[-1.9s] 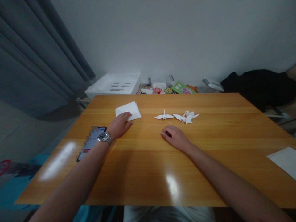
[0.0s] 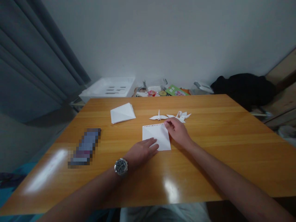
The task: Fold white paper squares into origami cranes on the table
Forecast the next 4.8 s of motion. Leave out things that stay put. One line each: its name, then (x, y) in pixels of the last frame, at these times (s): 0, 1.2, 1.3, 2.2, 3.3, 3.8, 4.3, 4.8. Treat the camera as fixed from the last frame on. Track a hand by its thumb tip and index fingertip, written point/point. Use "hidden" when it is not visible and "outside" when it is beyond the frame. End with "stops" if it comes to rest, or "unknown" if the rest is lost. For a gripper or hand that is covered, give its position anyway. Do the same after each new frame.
left hand: (156, 151)/(157, 149) (161, 145)/(158, 131) (162, 152)/(159, 134) (159, 151)/(158, 137) (155, 137)/(155, 126) (154, 137)/(153, 130) (153, 134)/(154, 133) (154, 134)/(154, 131)
right hand: (166, 123)/(164, 124) (166, 139)/(165, 126) (167, 139)/(165, 126) (166, 154)/(160, 139) (166, 134)/(165, 131) (164, 135)/(164, 131) (164, 136)/(164, 132) (165, 136)/(165, 136)

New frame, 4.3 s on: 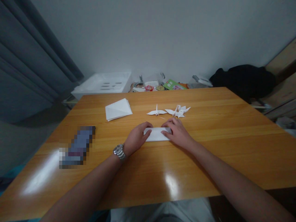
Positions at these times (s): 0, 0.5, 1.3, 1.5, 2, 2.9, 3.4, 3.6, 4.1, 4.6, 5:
left hand: (151, 130)/(152, 129) (152, 130)/(152, 126) (153, 129)/(153, 126) (152, 128)/(153, 125) (152, 127)/(152, 123) (153, 126)/(152, 123) (153, 127)/(152, 123) (153, 126)/(152, 122) (153, 126)/(151, 121) (153, 127)/(153, 123) (152, 129)/(154, 127)
right hand: (163, 131)/(163, 128) (163, 131)/(163, 131) (164, 130)/(164, 127) (165, 128)/(165, 125) (167, 126)/(165, 123) (167, 126)/(165, 123) (167, 127)/(166, 124) (167, 126)/(166, 124) (167, 127)/(167, 124) (167, 126)/(166, 124) (166, 131)/(166, 130)

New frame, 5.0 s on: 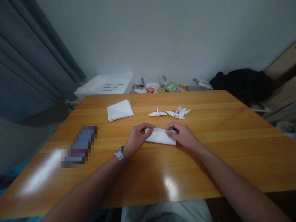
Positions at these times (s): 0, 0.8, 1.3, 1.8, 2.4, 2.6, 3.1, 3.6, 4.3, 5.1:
white paper square: (160, 136) (160, 138) (163, 144) (163, 136) (163, 132) (163, 133) (162, 132) (160, 133) (163, 140) (161, 141)
left hand: (153, 129)/(155, 128) (155, 130)/(155, 130) (159, 137)/(160, 136) (155, 128)/(154, 124) (159, 131)/(158, 132) (158, 130)/(157, 132) (154, 125)/(156, 128) (153, 125)/(155, 130) (154, 125)/(155, 129) (152, 124)/(152, 129)
right hand: (167, 132)/(167, 132) (167, 133)/(166, 133) (164, 140)/(163, 141) (166, 132)/(167, 137) (166, 128)/(165, 132) (165, 127)/(165, 131) (164, 129)/(163, 132) (163, 129)/(163, 133) (163, 131)/(162, 136) (162, 132)/(163, 138)

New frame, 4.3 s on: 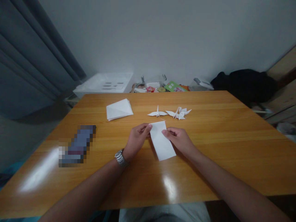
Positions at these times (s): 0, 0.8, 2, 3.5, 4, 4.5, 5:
white paper square: (162, 141) (160, 141) (160, 152) (162, 146) (164, 142) (166, 137) (165, 135)
left hand: (154, 125)/(155, 130) (152, 124)/(151, 129) (158, 134)/(156, 138) (160, 137)/(158, 141) (161, 138)/(159, 142) (159, 135)/(158, 140) (156, 131)/(155, 138)
right hand: (162, 131)/(162, 136) (162, 132)/(162, 139) (163, 134)/(163, 138) (165, 129)/(165, 133) (168, 126)/(167, 129) (172, 122)/(170, 125) (173, 121)/(172, 124)

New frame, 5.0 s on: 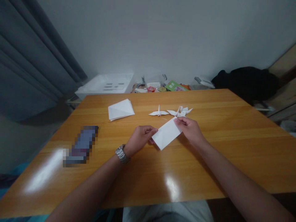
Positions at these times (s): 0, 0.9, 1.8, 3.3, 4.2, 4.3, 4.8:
white paper square: (166, 134) (161, 136) (162, 139) (163, 134) stops
left hand: (158, 130)/(157, 137) (156, 129)/(155, 134) (159, 133)/(160, 136) (160, 141)/(162, 131) (161, 143)/(162, 131) (162, 143)/(162, 131) (158, 140)/(160, 131)
right hand: (174, 120)/(173, 123) (170, 125)/(169, 126) (168, 130)/(166, 134) (171, 125)/(170, 124) (170, 135)/(169, 123) (169, 136)/(169, 123) (170, 139)/(165, 126)

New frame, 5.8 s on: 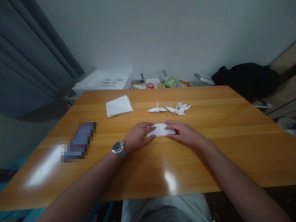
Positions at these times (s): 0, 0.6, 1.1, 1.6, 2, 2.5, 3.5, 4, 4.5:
left hand: (155, 136)/(156, 129) (154, 133)/(156, 128) (158, 133)/(161, 124) (157, 138)/(160, 128) (157, 139)/(158, 127) (157, 136)/(156, 136) (156, 131)/(156, 123) (156, 133)/(156, 124) (155, 129)/(156, 126)
right hand: (169, 135)/(164, 129) (168, 131)/(165, 130) (169, 126)/(167, 125) (169, 126)/(166, 128) (166, 139)/(163, 132) (167, 131)/(165, 131) (165, 127)/(168, 131) (164, 131)/(161, 123) (164, 130)/(164, 127)

